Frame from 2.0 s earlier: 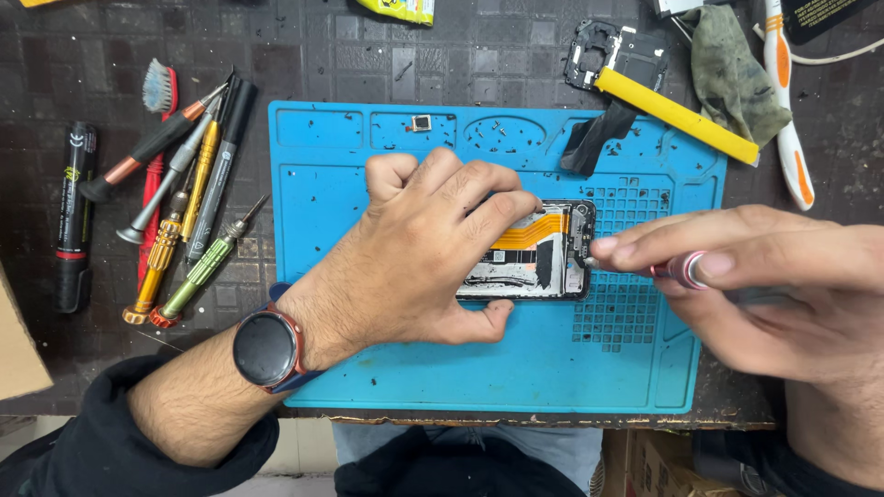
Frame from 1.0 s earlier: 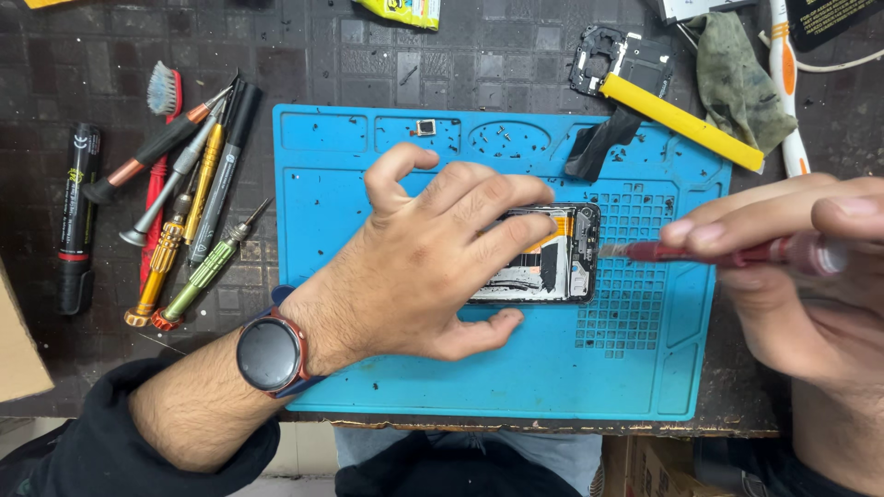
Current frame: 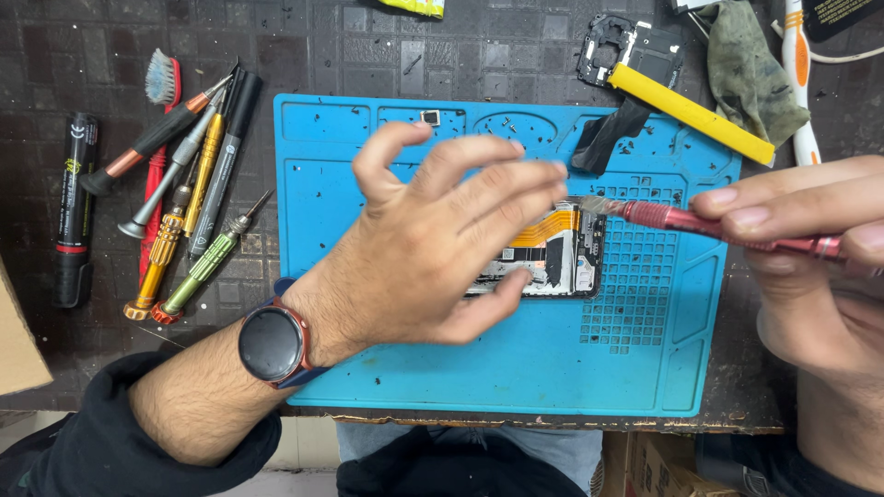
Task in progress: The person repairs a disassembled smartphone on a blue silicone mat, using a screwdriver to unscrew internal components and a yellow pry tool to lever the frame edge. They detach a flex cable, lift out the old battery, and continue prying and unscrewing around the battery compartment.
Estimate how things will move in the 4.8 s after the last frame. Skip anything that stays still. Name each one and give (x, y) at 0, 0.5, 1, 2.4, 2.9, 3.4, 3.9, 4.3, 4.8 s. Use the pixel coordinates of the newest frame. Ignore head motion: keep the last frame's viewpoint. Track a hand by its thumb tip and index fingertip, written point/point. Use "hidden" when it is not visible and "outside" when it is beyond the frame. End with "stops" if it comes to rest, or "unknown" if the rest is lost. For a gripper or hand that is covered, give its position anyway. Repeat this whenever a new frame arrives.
red-handled scraper blade tool: (725, 231) (696, 289) (664, 293) (706, 329) (668, 323) (648, 337) (653, 335) (647, 336) (655, 331)
left hand: (519, 267)/(544, 195) (505, 231)/(512, 155) (507, 229)/(509, 158) (531, 293)/(532, 217) (531, 305)/(536, 208) stops
right hand: (754, 249)/(811, 212) (711, 288)/(753, 251) (684, 299)/(714, 267) (642, 343)/(640, 335) (651, 348)/(627, 359) (673, 380)/(662, 358) (648, 343)/(671, 340) (651, 356)/(691, 356) (656, 322)/(700, 344)

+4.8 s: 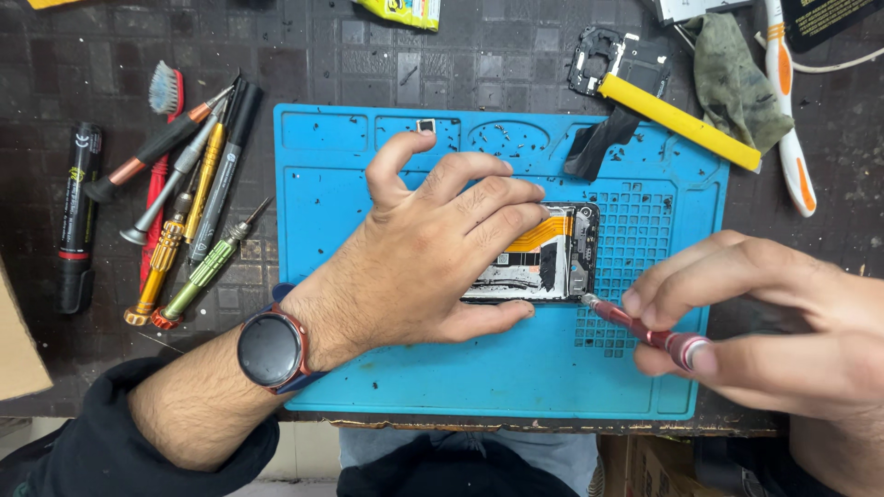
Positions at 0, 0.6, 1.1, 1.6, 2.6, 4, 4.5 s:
red-handled scraper blade tool: (649, 334) (655, 331) (642, 336) (646, 330) (689, 256) (695, 231) (730, 202)
left hand: (527, 306)/(531, 212) (525, 307)/(532, 213) (524, 310)/(531, 215) (523, 310)/(529, 217) (527, 316)/(539, 225) (525, 315)/(554, 225) (527, 276)/(532, 173)
right hand: (650, 325)/(693, 347) (647, 338)/(681, 338) (643, 343)/(665, 350) (649, 336)/(668, 349) (711, 265)/(761, 228) (716, 238)/(784, 222) (775, 215)/(802, 200)

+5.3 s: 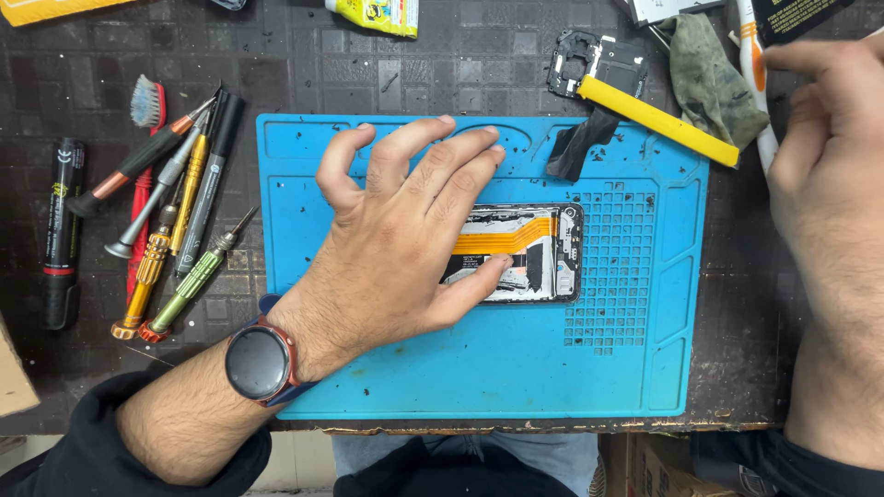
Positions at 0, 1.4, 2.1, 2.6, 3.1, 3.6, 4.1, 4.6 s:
yellow utility knife: (659, 120) (809, 97) (764, 124) (716, 128) (703, 138) (706, 166) (670, 124) (660, 135)
left hand: (499, 260)/(491, 155) (514, 314)/(515, 206) (514, 316)/(517, 212) (514, 316)/(515, 212) (512, 318)/(517, 213) (514, 317)/(517, 211) (509, 321)/(521, 205) (510, 325)/(542, 204)
right hand: (824, 101)/(800, 77) (828, 113)/(779, 112) (807, 115)/(782, 115) (680, 145)/(707, 113) (669, 154)/(695, 121) (653, 178)/(699, 143) (650, 140)/(658, 111) (649, 144)/(644, 129)

